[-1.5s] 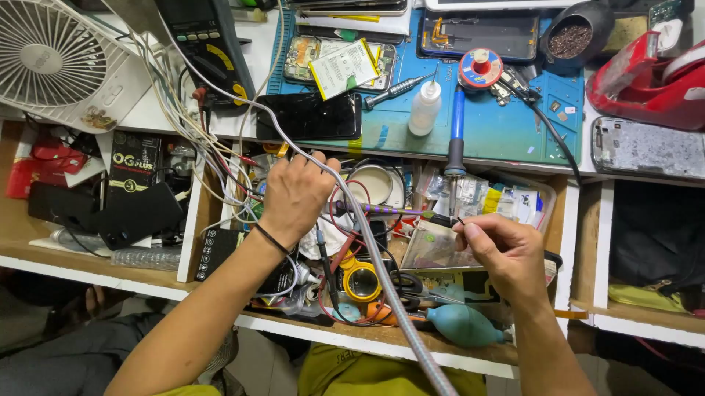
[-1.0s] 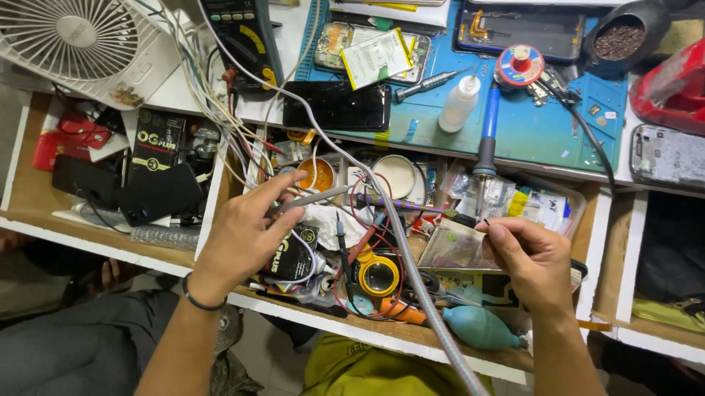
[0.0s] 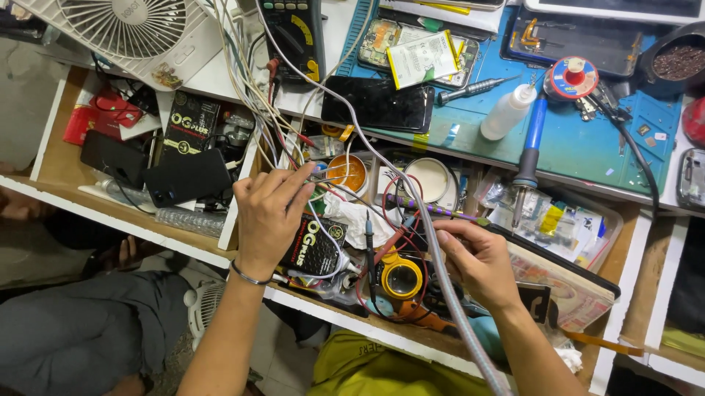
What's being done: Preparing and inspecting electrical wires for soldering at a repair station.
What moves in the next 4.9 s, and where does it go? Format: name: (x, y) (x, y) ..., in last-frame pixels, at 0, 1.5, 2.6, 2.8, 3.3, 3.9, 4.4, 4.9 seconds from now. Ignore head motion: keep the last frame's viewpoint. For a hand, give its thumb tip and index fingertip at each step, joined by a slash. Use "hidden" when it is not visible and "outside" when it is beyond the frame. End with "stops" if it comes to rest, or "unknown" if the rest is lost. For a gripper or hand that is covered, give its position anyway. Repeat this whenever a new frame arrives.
metal tweezers: (317, 175) (327, 175) (328, 177) (328, 177) (324, 169) (538, 191) (525, 197) (523, 199)
short thin black wire: (431, 223) (439, 229) (440, 230) (440, 229) (440, 233) (577, 205) (558, 212) (558, 211)
left hand: (312, 184)/(314, 165) (320, 177)/(328, 177) (322, 178)/(329, 179) (322, 177)/(328, 179) (316, 171)/(321, 167) (512, 194)/(532, 184) (502, 201)/(519, 190) (499, 200)/(521, 192)
right hand: (440, 235)/(429, 225) (439, 237)/(433, 235) (439, 239)/(433, 239) (440, 239)/(434, 239) (446, 241)/(437, 239) (584, 207)/(571, 214) (563, 215)/(554, 220) (565, 216)/(554, 221)

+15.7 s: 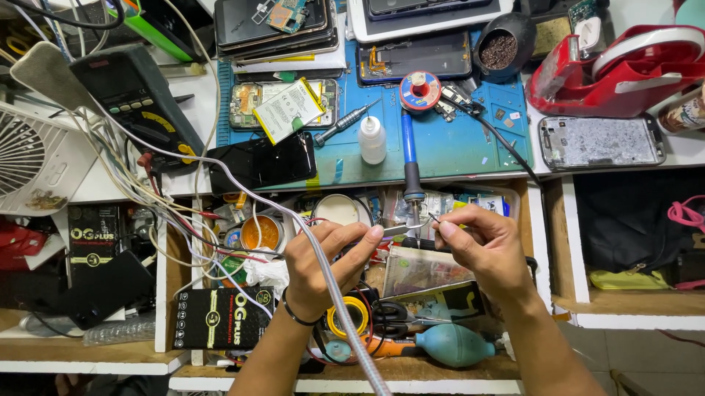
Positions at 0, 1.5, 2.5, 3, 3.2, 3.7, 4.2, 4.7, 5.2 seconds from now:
metal tweezers: (389, 231) (358, 215) (451, 240) (446, 239) (450, 243) (415, 266) (409, 284) (408, 293) (406, 294)
crumpled white tissue: (267, 274) (267, 274) (267, 274) (267, 274) (268, 290) (169, 314) (359, 271) (371, 282) (359, 293)
short thin black wire: (434, 218) (453, 207) hidden hidden hidden hidden hidden hidden hidden
left hand: (373, 243)/(384, 232) (361, 219)/(356, 208) (431, 278)/(420, 271) (267, 280)/(260, 271) (253, 289)/(250, 277) (135, 306)/(140, 303) (365, 260)/(355, 241) (389, 271)/(381, 250) (371, 265)/(348, 259)
right hand: (443, 224)/(433, 222) (457, 211)/(451, 212) (451, 283)/(444, 289) (446, 282)/(438, 288) (456, 298)/(450, 307) (441, 333)/(433, 335) (428, 346)/(421, 348) (413, 350)/(415, 356) (409, 344)/(413, 348)

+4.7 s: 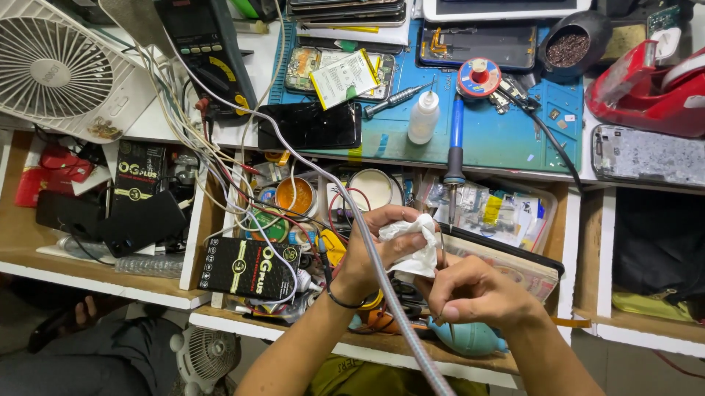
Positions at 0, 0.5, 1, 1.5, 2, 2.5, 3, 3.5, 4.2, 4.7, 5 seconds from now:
metal tweezers: (444, 262) (438, 265) (432, 284) (432, 290) (432, 291) (445, 287) (490, 213) (503, 225) (430, 209) (355, 176) (324, 135)
crumpled white tissue: (411, 244) (407, 244) (403, 245) (404, 260) (401, 266) (328, 259) (367, 307) hidden hidden (364, 289) (364, 289)
short thin black wire: hidden hidden hidden hidden hidden hidden hidden (490, 237) (502, 197) (508, 175) (505, 164)
left hand: (425, 241)/(419, 222) (413, 230)/(393, 220) (396, 233)/(402, 215) (407, 251)/(417, 241) (404, 263)/(379, 242) (327, 256)/(290, 249) (377, 289)/(373, 297) (437, 280)/(431, 247) (415, 232)/(437, 201) (339, 198)/(349, 185) (315, 151)/(320, 126)
right hand: (443, 313)/(441, 322) (436, 310)/(436, 317) (474, 336)/(470, 341) (474, 328)/(467, 338) (487, 336)/(475, 345) (481, 324)/(476, 332) (488, 241)/(480, 250) (496, 243)/(486, 248) (501, 244)/(488, 245) (514, 184)/(506, 182) (509, 173)/(505, 170)

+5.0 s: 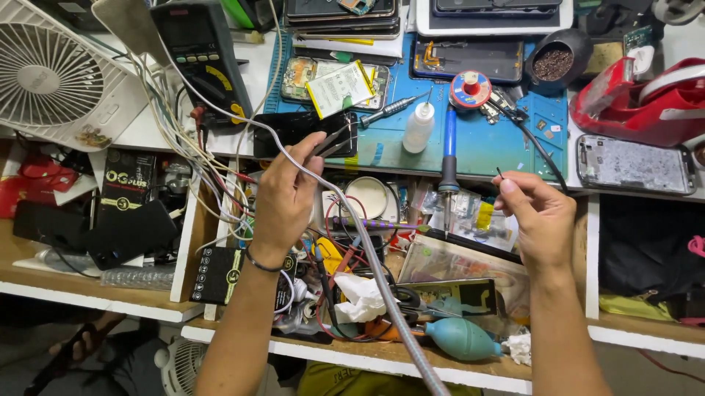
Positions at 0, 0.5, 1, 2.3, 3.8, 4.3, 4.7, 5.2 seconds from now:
metal tweezers: (327, 144) (307, 144) (293, 141) (292, 141) (296, 140) stops
short thin black wire: (500, 173) (479, 157) (485, 161) stops
left hand: (318, 160)/(322, 135) (297, 152)/(296, 134) (285, 149)/(285, 134) (287, 145)/(281, 148) (290, 146)/(288, 141) stops
right hand: (505, 181)/(500, 178) (481, 166)/(482, 160) (487, 170)/(490, 161) stops

